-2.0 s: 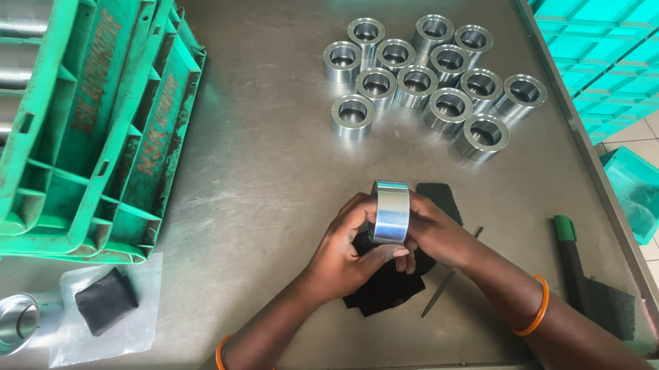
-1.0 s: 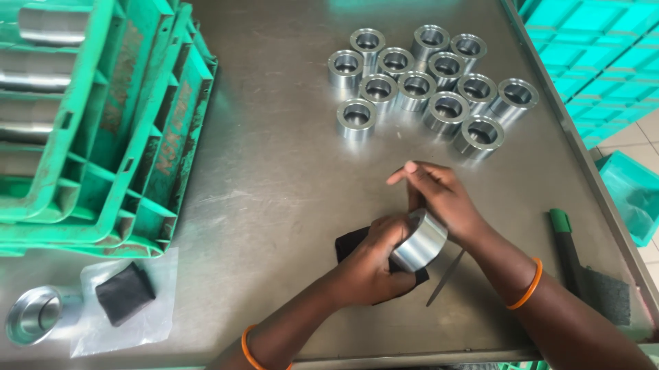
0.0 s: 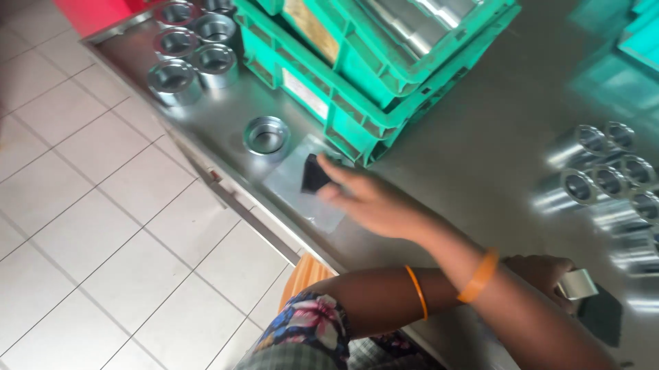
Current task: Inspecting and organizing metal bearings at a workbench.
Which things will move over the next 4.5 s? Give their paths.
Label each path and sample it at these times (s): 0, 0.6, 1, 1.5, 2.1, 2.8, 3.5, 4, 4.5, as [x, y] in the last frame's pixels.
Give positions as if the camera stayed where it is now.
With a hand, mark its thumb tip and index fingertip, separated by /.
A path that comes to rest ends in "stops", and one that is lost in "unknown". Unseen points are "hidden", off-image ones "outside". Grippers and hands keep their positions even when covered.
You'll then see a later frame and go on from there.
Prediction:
shiny steel bearing ring: [577, 285] [545, 283] [542, 280] [592, 303] [545, 299] [594, 310] [595, 313] [569, 306] [577, 304]
left hand: [477, 255]/[482, 225] [534, 315]/[549, 277] [542, 314]/[554, 282] [596, 338]/[604, 307] [574, 286]/[559, 308] [594, 337]/[598, 323] [597, 346]/[603, 326] [588, 339]/[597, 314] [561, 356]/[577, 349]
right hand: [339, 190]/[327, 159] [587, 294]/[572, 269] [576, 302]/[566, 275] [568, 312]/[584, 283] [544, 305]/[541, 282] [581, 306]/[598, 279] [568, 307]/[588, 280] [544, 301]/[520, 297] [580, 296]/[580, 271]

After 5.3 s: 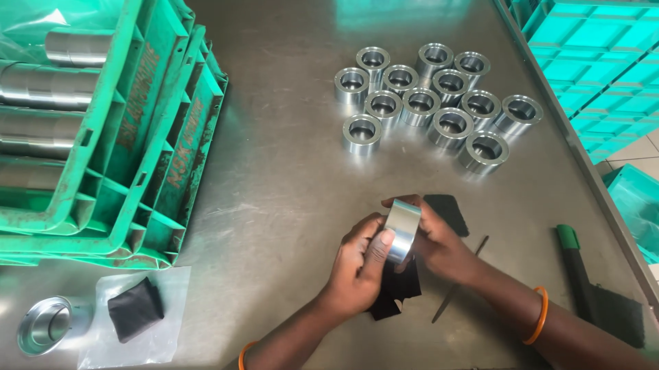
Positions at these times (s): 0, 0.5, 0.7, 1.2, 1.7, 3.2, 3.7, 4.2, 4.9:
shiny steel bearing ring: [401, 230] [407, 232] [408, 227] [411, 232] [414, 228] [361, 247] [272, 189] [267, 201] [267, 201]
shiny steel bearing ring: [484, 153] [484, 153] [484, 153] [484, 153] [484, 153] [484, 153] [468, 161] [416, 227] [415, 225]
left hand: [394, 235]/[405, 237] [427, 262]/[409, 240] [416, 255]/[411, 244] [418, 259]/[415, 239] [422, 260]/[414, 239] [361, 237]/[339, 158] [321, 206]/[309, 169] [420, 262]/[417, 241] [420, 261]/[413, 239]
right hand: [400, 225]/[386, 206] [389, 243]/[379, 222] [400, 235]/[393, 202] [409, 226]/[401, 193] [405, 233]/[393, 210] [425, 234]/[410, 218] [465, 175]/[465, 150] [407, 233]/[396, 209] [409, 235]/[397, 201]

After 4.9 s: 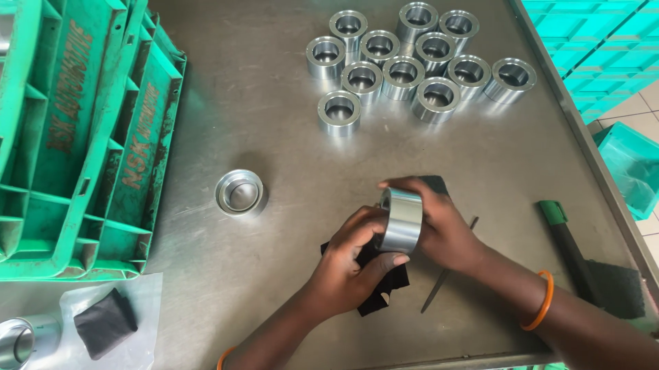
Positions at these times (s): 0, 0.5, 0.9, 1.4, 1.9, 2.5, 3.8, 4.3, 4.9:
shiny steel bearing ring: [399, 220] [386, 223] [400, 243] [403, 246] [406, 249] [399, 253] [384, 230] [381, 208] [384, 207]
left hand: [406, 259]/[398, 234] [398, 254]/[393, 222] [406, 268]/[406, 248] [405, 277]/[402, 250] [409, 276]/[406, 255] [403, 273]/[407, 242] [399, 259]/[393, 232] [388, 249]/[384, 224] [391, 247]/[383, 219]
right hand: [394, 227]/[379, 191] [411, 202]/[394, 194] [396, 170]/[398, 164] [324, 270]/[314, 247] [337, 238]/[327, 230] [341, 217]/[331, 213] [389, 185]/[380, 175] [385, 203]/[369, 175] [380, 211]/[365, 179]

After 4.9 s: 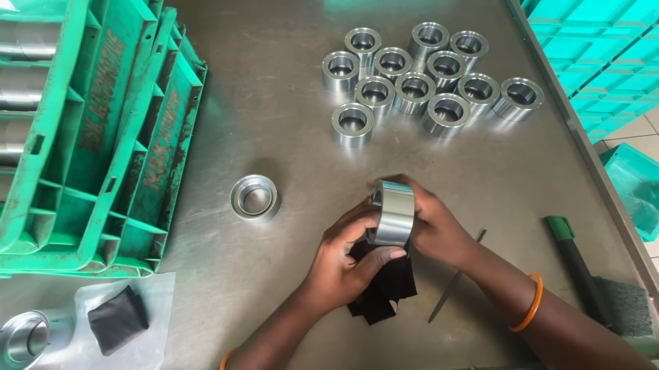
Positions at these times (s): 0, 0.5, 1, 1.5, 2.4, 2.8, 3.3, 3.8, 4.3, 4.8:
shiny steel bearing ring: [393, 213] [369, 206] [395, 248] [394, 251] [402, 243] [399, 242] [395, 247] [380, 207] [391, 210] [394, 205]
left hand: [399, 253]/[392, 225] [391, 240]/[382, 210] [414, 276]/[407, 257] [408, 271]/[403, 257] [409, 271]/[407, 258] [408, 273]/[411, 253] [404, 270]/[403, 241] [389, 243]/[386, 214] [395, 245]/[391, 220] [397, 241]/[392, 216]
right hand: [388, 218]/[374, 186] [396, 212]/[378, 213] [391, 177]/[386, 175] [335, 222]/[321, 207] [353, 191]/[331, 177] [357, 197]/[334, 192] [371, 199]/[366, 188] [381, 211]/[367, 191] [388, 206]/[374, 180] [386, 211]/[372, 181]

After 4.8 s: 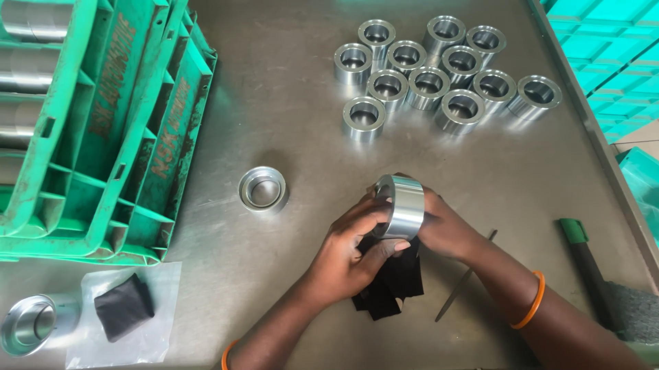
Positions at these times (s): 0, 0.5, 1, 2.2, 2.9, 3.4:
shiny steel bearing ring: [401, 207] [382, 208] [347, 205] [222, 183] stops
shiny steel bearing ring: [364, 118] [364, 118] [364, 118] [390, 216] [404, 224] [402, 220]
left hand: [403, 243]/[399, 218] [384, 226]/[388, 210] [297, 183]/[361, 181] [379, 226]/[390, 229] [408, 260]/[404, 236] [408, 259]/[399, 232]
right hand: [393, 212]/[379, 181] [395, 205]/[378, 174] [376, 242]/[366, 217] [398, 208]/[376, 191] [402, 215]/[387, 186] [394, 226]/[381, 200]

